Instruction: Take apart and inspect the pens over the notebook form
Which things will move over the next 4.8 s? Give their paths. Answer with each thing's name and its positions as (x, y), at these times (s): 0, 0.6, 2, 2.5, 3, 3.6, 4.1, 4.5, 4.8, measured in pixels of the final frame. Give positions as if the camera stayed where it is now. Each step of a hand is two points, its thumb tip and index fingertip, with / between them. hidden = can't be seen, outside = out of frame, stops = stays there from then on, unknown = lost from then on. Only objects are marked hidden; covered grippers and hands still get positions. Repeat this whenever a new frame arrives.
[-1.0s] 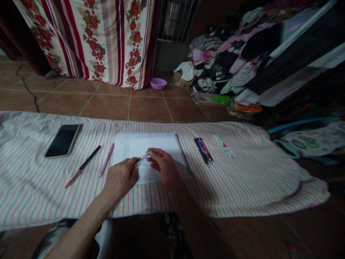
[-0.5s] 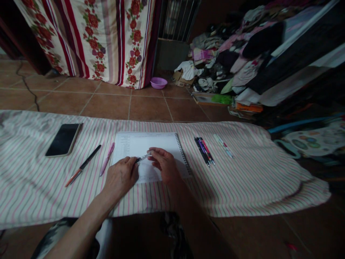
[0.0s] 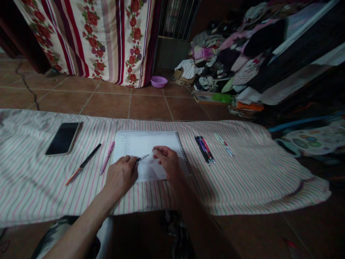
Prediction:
black and white pen barrel: (137, 160) (138, 160) (141, 161) (141, 160) (137, 156) (128, 154) stops
left hand: (136, 164)/(137, 162) (136, 164)/(137, 162) (139, 165)/(141, 160) (141, 162)/(142, 156) (137, 156)/(138, 157) (130, 154)/(133, 156) stops
right hand: (155, 150)/(153, 149) (163, 153)/(163, 153) (147, 162)/(144, 155) (146, 161)/(143, 159) (146, 158)/(144, 156) stops

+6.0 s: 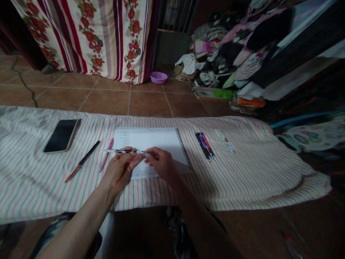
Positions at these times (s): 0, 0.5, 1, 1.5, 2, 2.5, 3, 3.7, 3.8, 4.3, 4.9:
small pen tip cone: (144, 152) (144, 152) (144, 152) (148, 152) (159, 145) (160, 146) stops
right hand: (146, 155)/(143, 155) (145, 155)/(142, 154) (145, 156)/(143, 154) (150, 154)/(148, 154) (161, 146)/(158, 146) (162, 147)/(159, 146) (166, 143)/(162, 143) (171, 142)/(168, 142) (167, 143)/(165, 145) (144, 157)/(142, 155) (149, 156)/(147, 157)

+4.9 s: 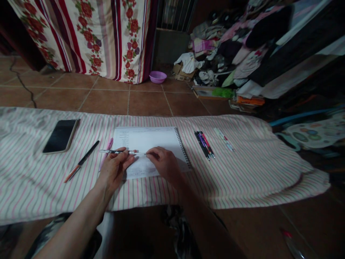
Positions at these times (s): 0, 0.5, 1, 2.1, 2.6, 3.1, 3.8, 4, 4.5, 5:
black and white pen barrel: (118, 152) (107, 152) (105, 153) (129, 157) (128, 159) (127, 157) stops
left hand: (127, 153)/(125, 149) (118, 152)/(117, 149) (115, 153)/(115, 151) (133, 160)/(133, 164) (126, 161)/(128, 158) (123, 166)/(126, 159) (117, 193)/(125, 182) (117, 194)/(124, 182) (117, 189)/(123, 178) (115, 191)/(123, 178)
right hand: (148, 155)/(146, 156) (156, 154)/(154, 154) (154, 151)/(153, 152) (135, 160)/(135, 160) (134, 161)/(135, 162) (156, 154)/(151, 153) (164, 169)/(159, 163) (168, 172)/(163, 164) (170, 181)/(163, 170) (179, 186)/(170, 176)

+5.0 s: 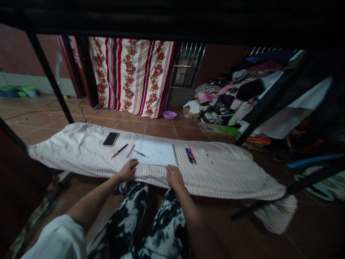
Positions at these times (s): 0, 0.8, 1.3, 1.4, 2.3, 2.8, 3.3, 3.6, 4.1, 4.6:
left hand: (134, 168)/(139, 163) (135, 169)/(140, 165) (135, 170)/(140, 166) (135, 170)/(140, 165) (140, 155)/(145, 152) (142, 155)/(144, 154) (141, 155)/(144, 152) (144, 158)/(146, 153) (143, 159)/(147, 153) (142, 157)/(146, 151)
right hand: (169, 171)/(165, 167) (164, 162)/(162, 159) (166, 148)/(165, 146) (164, 147)/(163, 146) (166, 151)/(164, 150) (157, 150)/(156, 150) (152, 154)/(149, 154) (150, 154)/(150, 154) (150, 152)/(151, 154) (154, 153)/(153, 152)

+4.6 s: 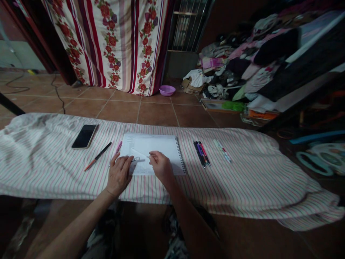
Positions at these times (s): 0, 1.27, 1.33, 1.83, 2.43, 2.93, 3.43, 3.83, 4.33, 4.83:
thin white ink refill: (140, 153) (140, 153) (140, 153) (143, 155) (155, 150) (164, 147) (160, 152) (155, 156) (153, 156) (152, 157)
right hand: (149, 157)/(147, 155) (148, 157)/(146, 155) (149, 156)/(146, 154) (148, 155)/(147, 153) (160, 148)/(160, 147) (170, 146)/(170, 145) (166, 149)/(166, 149) (162, 152)/(161, 153) (161, 152)/(160, 153) (159, 152)/(159, 153)

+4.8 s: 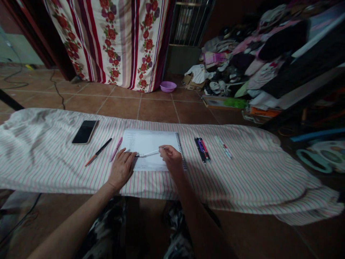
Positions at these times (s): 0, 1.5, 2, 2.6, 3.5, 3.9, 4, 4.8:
thin white ink refill: (153, 153) (146, 155) (146, 156) hidden hidden hidden hidden hidden
small pen tip cone: (160, 148) (160, 148) (160, 148) (160, 148) (161, 148) (162, 147) (161, 147) (153, 156)
right hand: (160, 148)/(159, 149) (145, 156)/(146, 156) (148, 156)/(148, 154) (168, 149)/(165, 148) (164, 149)/(161, 149) (164, 147)/(162, 148) (164, 148)/(161, 148) (155, 155)/(152, 158)

